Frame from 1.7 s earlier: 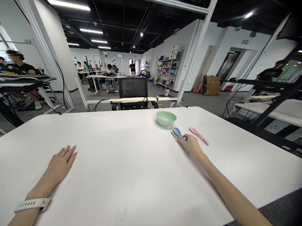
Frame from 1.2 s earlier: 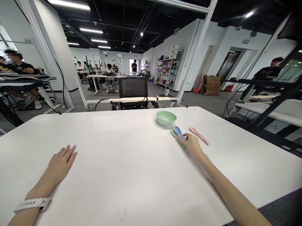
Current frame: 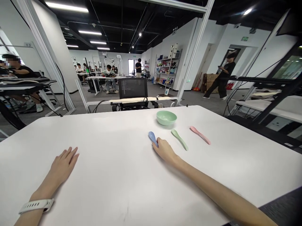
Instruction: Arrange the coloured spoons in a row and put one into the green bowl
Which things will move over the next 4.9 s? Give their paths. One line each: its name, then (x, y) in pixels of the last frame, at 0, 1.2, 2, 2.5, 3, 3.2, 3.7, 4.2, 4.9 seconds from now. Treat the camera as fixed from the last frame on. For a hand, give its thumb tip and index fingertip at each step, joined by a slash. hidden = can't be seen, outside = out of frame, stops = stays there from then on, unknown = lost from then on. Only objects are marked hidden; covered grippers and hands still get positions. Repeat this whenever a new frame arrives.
green spoon: (180, 139) (196, 129) (178, 137) (199, 134) (198, 134) stops
pink spoon: (200, 134) (200, 134) (176, 135) (178, 139) stops
right hand: (154, 143)/(155, 145) (193, 131)/(197, 131) (176, 139)/(180, 141) (198, 134)/(198, 136) (190, 130)/(193, 130) (176, 135)/(176, 134) (175, 137)/(176, 142) (174, 137)/(177, 143) (198, 137)/(201, 140)

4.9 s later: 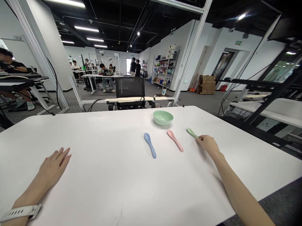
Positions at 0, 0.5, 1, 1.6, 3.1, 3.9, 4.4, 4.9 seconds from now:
right hand: (194, 138)/(196, 141) (196, 138)/(197, 139) (162, 143)/(157, 138) (154, 153)/(148, 147) (174, 135)/(174, 144) (188, 133)/(185, 135) (196, 134)/(195, 138) (195, 135)/(196, 138)

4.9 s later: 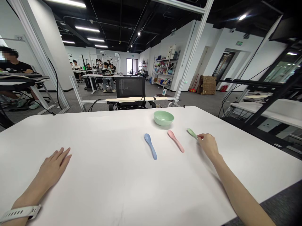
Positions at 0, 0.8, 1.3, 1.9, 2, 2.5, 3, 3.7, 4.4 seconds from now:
blue spoon: (151, 146) (151, 146) (151, 146) (151, 146) (151, 146) (151, 146) (151, 146) (165, 123) (168, 121)
right hand: (196, 135)/(196, 138) (185, 132)/(182, 129) (175, 137)/(172, 134) (177, 136)/(173, 133) (178, 136)/(174, 133) (177, 136)/(174, 134) (172, 133)/(169, 130) (163, 124)/(161, 121) (170, 116)/(169, 114)

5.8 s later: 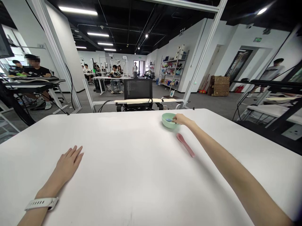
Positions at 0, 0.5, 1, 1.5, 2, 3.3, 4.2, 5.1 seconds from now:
blue spoon: (172, 121) (187, 139) (184, 145) (166, 152) (166, 152) (185, 144) (188, 149) (188, 149)
green spoon: (209, 143) (209, 143) (209, 143) (209, 143) (209, 143) (209, 143) (165, 142) (210, 138)
pink spoon: (186, 145) (186, 145) (178, 142) (161, 150) (161, 150) (161, 149) (160, 146) (208, 142)
right hand: (172, 121)/(173, 122) (182, 141)/(188, 145) (176, 144)/(184, 149) (162, 153)/(167, 156) (160, 151)/(168, 158) (183, 142)/(185, 143) (161, 147)/(163, 148) (211, 143)/(209, 143)

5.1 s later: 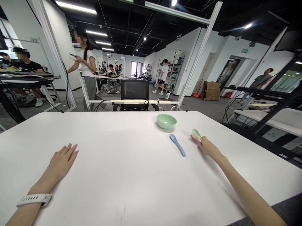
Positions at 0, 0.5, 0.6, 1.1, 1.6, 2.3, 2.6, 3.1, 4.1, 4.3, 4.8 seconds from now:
green spoon: (201, 138) (172, 143) (165, 144) (150, 151) stops

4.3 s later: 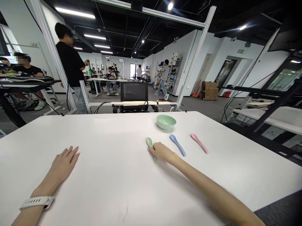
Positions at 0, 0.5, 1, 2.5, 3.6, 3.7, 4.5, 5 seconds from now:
blue spoon: (178, 145) (178, 145) (178, 145) (178, 143) (170, 123) stops
right hand: (150, 148)/(154, 155) (151, 144)/(156, 153) (182, 136)/(176, 134) (176, 142)/(176, 139) (172, 121)/(171, 119) (175, 121)/(174, 118) (181, 135)/(176, 131) (170, 123)/(172, 123)

